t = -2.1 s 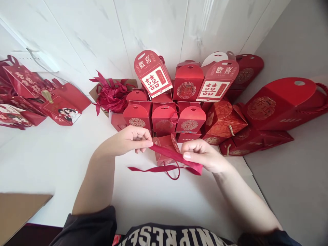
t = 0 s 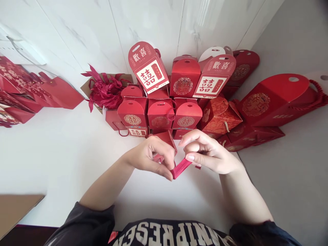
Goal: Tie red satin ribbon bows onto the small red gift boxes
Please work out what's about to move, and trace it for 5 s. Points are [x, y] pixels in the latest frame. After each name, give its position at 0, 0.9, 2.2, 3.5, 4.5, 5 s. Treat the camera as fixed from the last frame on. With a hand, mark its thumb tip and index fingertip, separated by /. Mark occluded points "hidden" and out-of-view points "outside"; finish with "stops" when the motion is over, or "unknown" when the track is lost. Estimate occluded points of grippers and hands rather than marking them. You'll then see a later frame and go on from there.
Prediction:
red satin ribbon: [180, 168] [184, 144] [180, 136] [192, 154] [189, 156] [190, 156]
left hand: [172, 185]/[169, 178] [167, 151]/[166, 153] [174, 144]/[168, 145] [169, 144]/[170, 141] [169, 142]/[170, 145] [168, 142]/[171, 145]
right hand: [188, 155]/[181, 147] [197, 138]/[192, 134] [181, 133]/[186, 141] [180, 135]/[178, 139] [177, 138]/[179, 142] [179, 139]/[178, 141]

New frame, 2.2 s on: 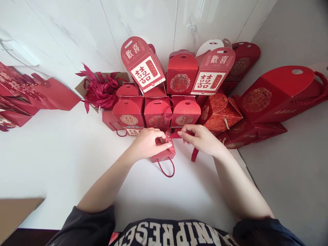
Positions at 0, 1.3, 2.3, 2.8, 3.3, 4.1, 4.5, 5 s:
red satin ribbon: [178, 135] [190, 154] [188, 156] [188, 156] [185, 138] [183, 142] [190, 163] [178, 157]
left hand: [172, 144]/[166, 145] [166, 144]/[168, 141] [167, 142]/[168, 146] [166, 142]/[169, 145] [169, 144]/[168, 147] [166, 141]/[169, 146] [166, 141]/[166, 148] [159, 137]/[159, 140]
right hand: [179, 132]/[185, 140] [178, 135]/[176, 139] [175, 138]/[177, 142] [177, 139]/[176, 141] [177, 141]/[176, 139] [175, 144]/[171, 140] [172, 143]/[167, 136] [169, 140]/[168, 135]

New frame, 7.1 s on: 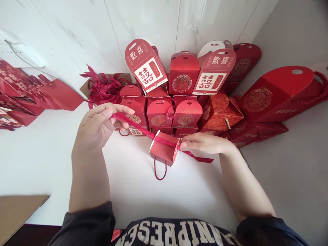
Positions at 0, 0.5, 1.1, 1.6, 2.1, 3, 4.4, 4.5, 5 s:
red satin ribbon: [156, 138] [145, 137] [161, 148] [167, 131] [168, 132] [174, 131] [189, 124] [188, 123] [179, 121]
small red gift box with cord handle: [165, 149] [162, 150] [161, 159] [164, 161] [164, 159] [162, 157] [169, 156] stops
left hand: [113, 111]/[114, 126] [81, 111]/[92, 123] [152, 98]/[146, 88] [191, 95]/[186, 94] [185, 105]/[179, 98] [178, 115]/[179, 113] [170, 161]/[175, 150] [170, 158]/[176, 149] [171, 155]/[175, 151]
right hand: [184, 146]/[185, 151] [190, 138]/[185, 134] [194, 107]/[199, 95] [183, 117]/[192, 93] [183, 114]/[192, 103] [185, 106]/[190, 110] [214, 96]/[216, 102] [211, 96]/[215, 102] [196, 96]/[203, 103]

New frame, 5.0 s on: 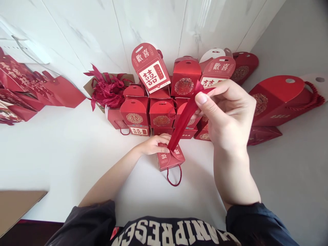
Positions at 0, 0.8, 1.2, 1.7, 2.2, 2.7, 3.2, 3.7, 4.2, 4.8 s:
red satin ribbon: [183, 120] [185, 125] [192, 125] [185, 125] [186, 129] [195, 127] [178, 121] [180, 122] [184, 136] [177, 129]
left hand: [171, 154]/[175, 150] [175, 158]/[173, 157] [173, 154]/[170, 155] [172, 152]/[175, 149] [176, 158]/[180, 156] [177, 155]/[177, 158] [174, 148]/[173, 152] [176, 146]/[173, 153] [179, 143]/[177, 151] [174, 148]/[175, 153]
right hand: [200, 97]/[205, 104] [202, 101]/[205, 108] [214, 101]/[222, 108] [200, 107]/[205, 113] [199, 105]/[205, 112] [223, 96]/[223, 107] [188, 131]/[189, 135] [183, 135]/[186, 142] [187, 137]/[185, 150] [171, 131]/[179, 143]

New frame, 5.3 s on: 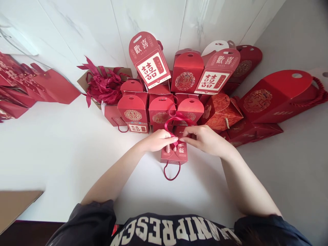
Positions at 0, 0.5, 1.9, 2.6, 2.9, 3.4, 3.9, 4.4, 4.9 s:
red satin ribbon: [174, 130] [179, 139] [177, 155] [176, 154] [176, 153] [176, 153] [177, 152] [178, 151] [179, 149]
left hand: [179, 139]/[175, 150] [180, 139]/[179, 146] [172, 141]/[177, 144] stops
right hand: [183, 138]/[185, 142] [179, 157]/[177, 159] [180, 143]/[176, 144] [181, 142]/[177, 143] [183, 142]/[179, 141] [184, 144]/[182, 142] [186, 141]/[186, 140] [183, 142]/[181, 139] [184, 141]/[182, 136]

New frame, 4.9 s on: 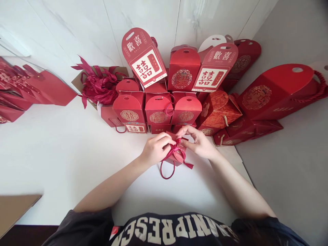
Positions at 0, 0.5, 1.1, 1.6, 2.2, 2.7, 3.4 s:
red satin ribbon: [177, 149] [178, 149] [181, 147] [183, 145] [179, 151] [176, 150] [165, 149]
left hand: [169, 142]/[175, 145] [168, 143]/[174, 145] [168, 142]/[175, 145] [168, 143]/[175, 145] [169, 143]/[173, 146] [169, 148]/[165, 148] [166, 148]/[153, 149]
right hand: [182, 141]/[180, 136] [184, 145]/[182, 141] [191, 149]/[192, 145] [199, 140]/[199, 142] [179, 143]/[185, 148] [180, 143]/[186, 147] [180, 143]/[190, 146]

